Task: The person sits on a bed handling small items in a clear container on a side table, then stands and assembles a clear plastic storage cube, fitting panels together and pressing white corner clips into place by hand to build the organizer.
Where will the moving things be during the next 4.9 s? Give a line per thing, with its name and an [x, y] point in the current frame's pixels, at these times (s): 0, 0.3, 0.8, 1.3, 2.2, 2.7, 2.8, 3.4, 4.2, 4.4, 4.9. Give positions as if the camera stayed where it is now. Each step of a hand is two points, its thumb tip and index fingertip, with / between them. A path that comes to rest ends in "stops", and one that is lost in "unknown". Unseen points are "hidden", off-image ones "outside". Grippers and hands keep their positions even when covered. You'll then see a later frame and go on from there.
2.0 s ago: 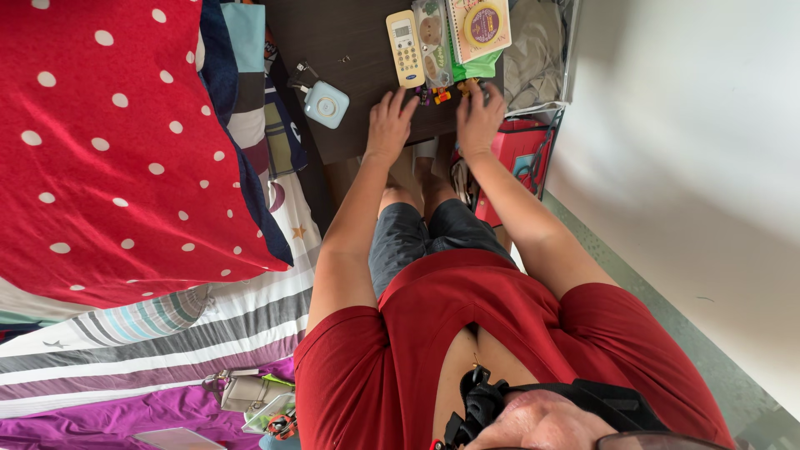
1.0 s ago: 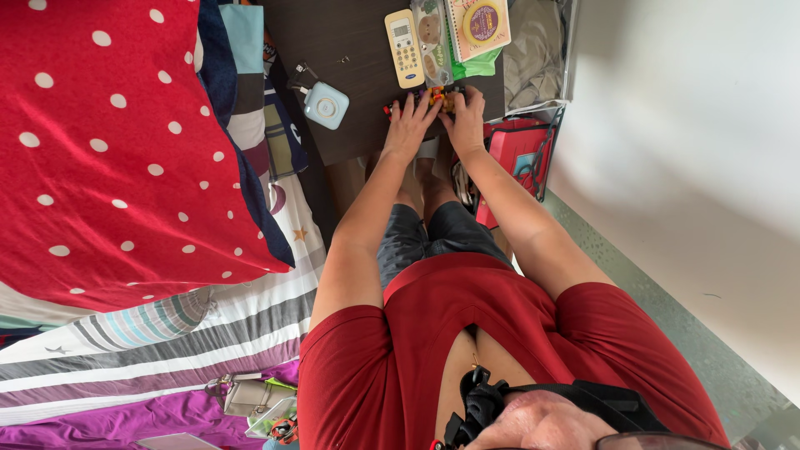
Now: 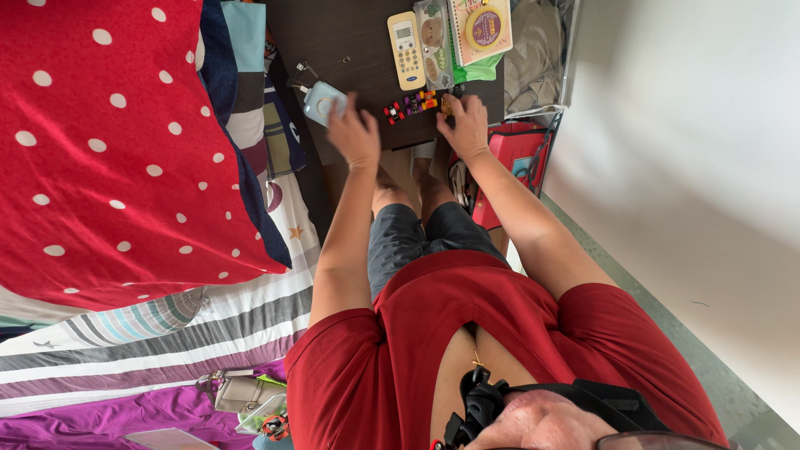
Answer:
light blue square device with cable: [324, 103] [325, 103] [340, 107] [346, 109] [325, 107] [325, 107] [325, 107] [325, 107] [338, 80] [344, 69] [333, 59]
yellow toy car: [446, 109] [442, 111] [457, 106] [465, 93] [461, 94] [456, 95] [457, 94] [462, 87] stops
metal nail clipper: [305, 67] [305, 67] [305, 67] [305, 67] [305, 67] [293, 63] [296, 60] [335, 19] stops
left hand: [368, 99]/[349, 72] [345, 90]/[297, 77] [363, 107]/[324, 75] [349, 91]/[333, 70] [366, 47]/[369, 29] [280, 69]/[279, 46] [284, 65]/[284, 42] [339, 13]/outside [347, 109]/[338, 45] [342, 91]/[345, 28] [357, 114]/[338, 58]
right hand: [437, 109]/[443, 86] [430, 113]/[438, 93] [447, 101]/[462, 75] [460, 83]/[473, 62] [465, 87]/[470, 79] [453, 90]/[457, 81] [452, 89]/[455, 81] [449, 91]/[451, 83] [440, 95]/[442, 86] [443, 97]/[446, 89] [450, 105]/[453, 94]

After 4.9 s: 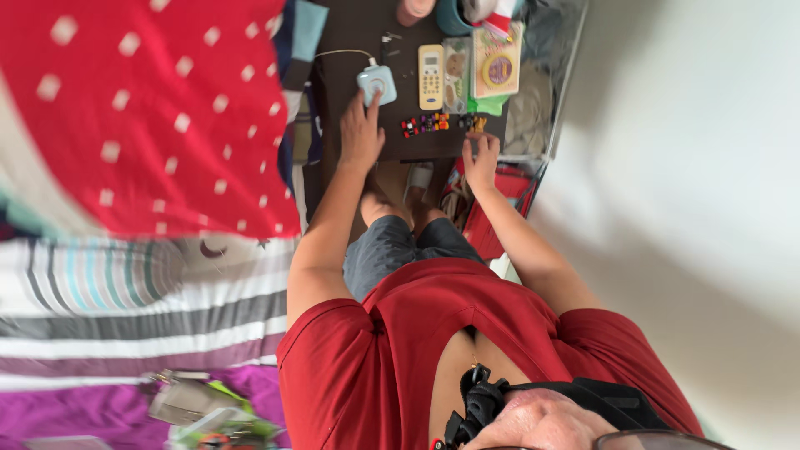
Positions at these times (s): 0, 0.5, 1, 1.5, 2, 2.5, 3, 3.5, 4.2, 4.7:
left hand: [384, 125]/[382, 76] [363, 248]/[323, 230] [348, 338]/[311, 343] [355, 424]/[334, 437] [342, 441]/outside [311, 432]/[308, 437] outside outside outside outside
right hand: [463, 132]/[467, 124] [418, 175]/[420, 161] [314, 269]/[320, 252] [303, 397]/[308, 381] [295, 430]/[315, 415] [290, 434]/[316, 420] outside/[336, 443] outside outside outside

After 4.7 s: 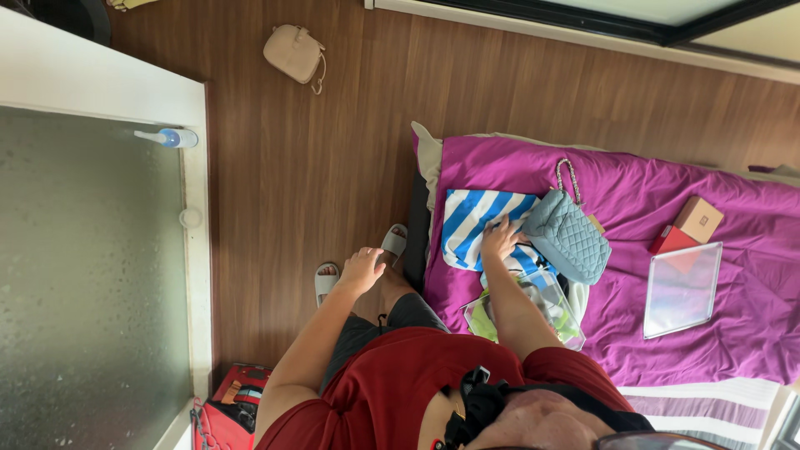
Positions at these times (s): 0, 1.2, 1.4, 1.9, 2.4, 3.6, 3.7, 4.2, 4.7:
white round corner connector: [495, 225] [388, 203] [303, 170] [197, 65] outside outside outside outside hidden
white round corner connector: hidden hidden hidden [216, 70] outside outside outside outside hidden
left hand: [390, 261]/[386, 243] [305, 222]/[303, 203] [252, 196]/[253, 175] [196, 66]/[185, 39] outside outside outside unknown
right hand: [488, 215]/[516, 195] [370, 180]/[364, 181] [288, 148]/[278, 151] [195, 41]/[187, 49] outside outside outside outside unknown

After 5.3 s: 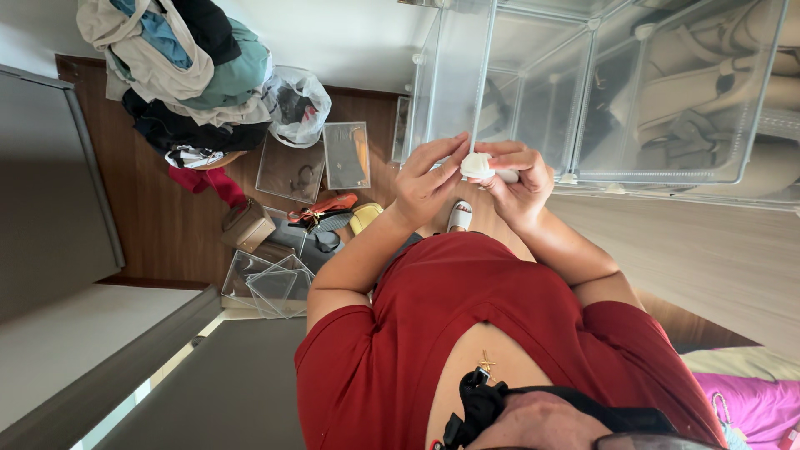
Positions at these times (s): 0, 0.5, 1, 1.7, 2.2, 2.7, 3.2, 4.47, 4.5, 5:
white round corner connector: [476, 166] [468, 171] [464, 172] [468, 157] [479, 152] [475, 156] [466, 128] stops
white round corner connector: [506, 175] hidden hidden [494, 174] [499, 170] [504, 167] [521, 168] [608, 203] [617, 204] [670, 162]
left hand: [464, 167]/[467, 143] [465, 170]/[464, 148] [459, 167]/[461, 148] [460, 164]/[461, 142] [466, 163]/[467, 148] [460, 161]/[457, 148] [480, 213]/[481, 206] [589, 201]/[609, 180] [594, 197]/[612, 176] [660, 159]/[688, 127]
right hand: [475, 175]/[494, 162] [465, 182]/[484, 176] [461, 186]/[480, 176] [456, 171]/[482, 142] [459, 164]/[481, 135] [477, 178]/[495, 141] [537, 171]/[511, 145] [603, 214]/[620, 188] [610, 212]/[630, 187] [672, 170]/[686, 148]

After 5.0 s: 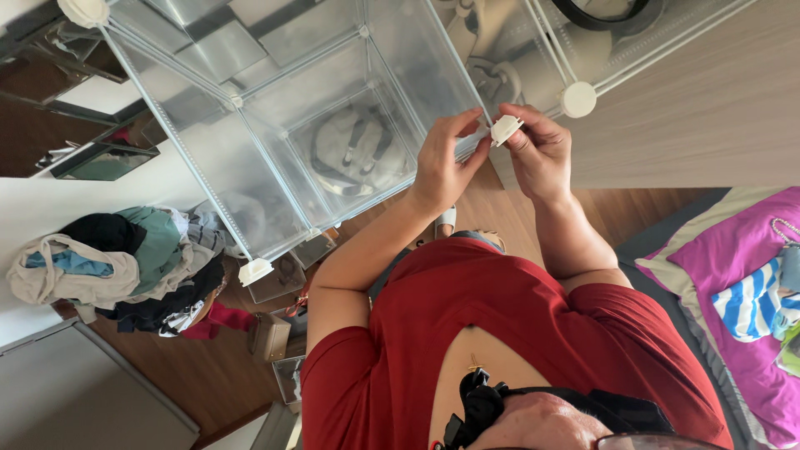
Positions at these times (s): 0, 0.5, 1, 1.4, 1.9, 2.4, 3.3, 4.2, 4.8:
white round corner connector: [505, 129] [504, 125] [498, 128] [493, 128] [489, 128] [497, 129] [495, 133] [485, 143] [493, 135]
left hand: [489, 137]/[477, 109] [482, 134]/[476, 106] [491, 140]/[474, 94] [492, 146]/[471, 91] [489, 148]/[474, 98] [488, 143]/[469, 143] [492, 143]/[476, 145] [481, 148]/[469, 143] [485, 151]/[464, 153]
right hand: [511, 135]/[508, 108] [513, 134]/[512, 112] [506, 135]/[507, 114] [497, 135]/[502, 114] [492, 131]/[501, 114] [492, 147]/[503, 117] [487, 144]/[501, 122] [486, 142]/[489, 124] [497, 135]/[508, 102]

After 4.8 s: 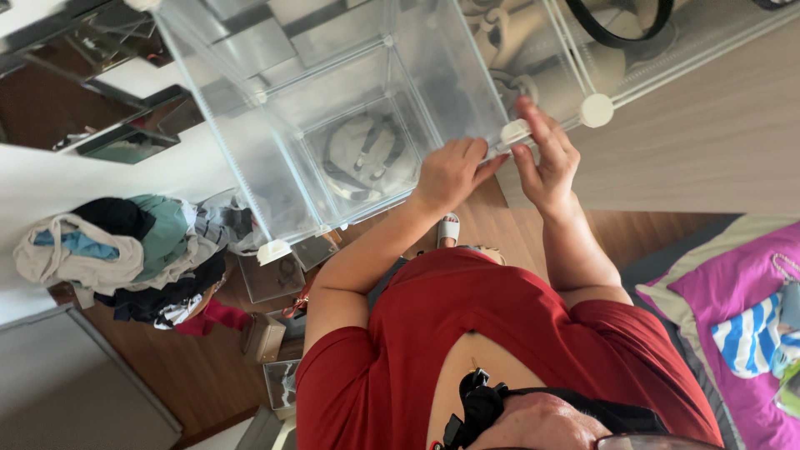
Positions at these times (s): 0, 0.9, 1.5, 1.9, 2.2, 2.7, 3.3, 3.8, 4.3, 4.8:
white round corner connector: [515, 131] [500, 140] [500, 140] [500, 140] hidden hidden hidden hidden hidden hidden
left hand: [499, 156]/[479, 155] [436, 238]/[438, 222] [420, 269]/[432, 264] [492, 282]/[491, 281] [516, 293]/[518, 285] [474, 287]/[481, 280] [477, 263]/[484, 256] [523, 272]/[528, 264] [674, 359]/[676, 349] [746, 304]/[744, 297]
right hand: [513, 139]/[527, 108] [433, 273]/[394, 243] [418, 295]/[387, 260] [512, 294]/[489, 254] [558, 308]/[527, 268] [528, 279]/[501, 262] [505, 282]/[497, 274] [575, 292]/[568, 284] [705, 372]/[696, 360] [721, 332]/[714, 320]

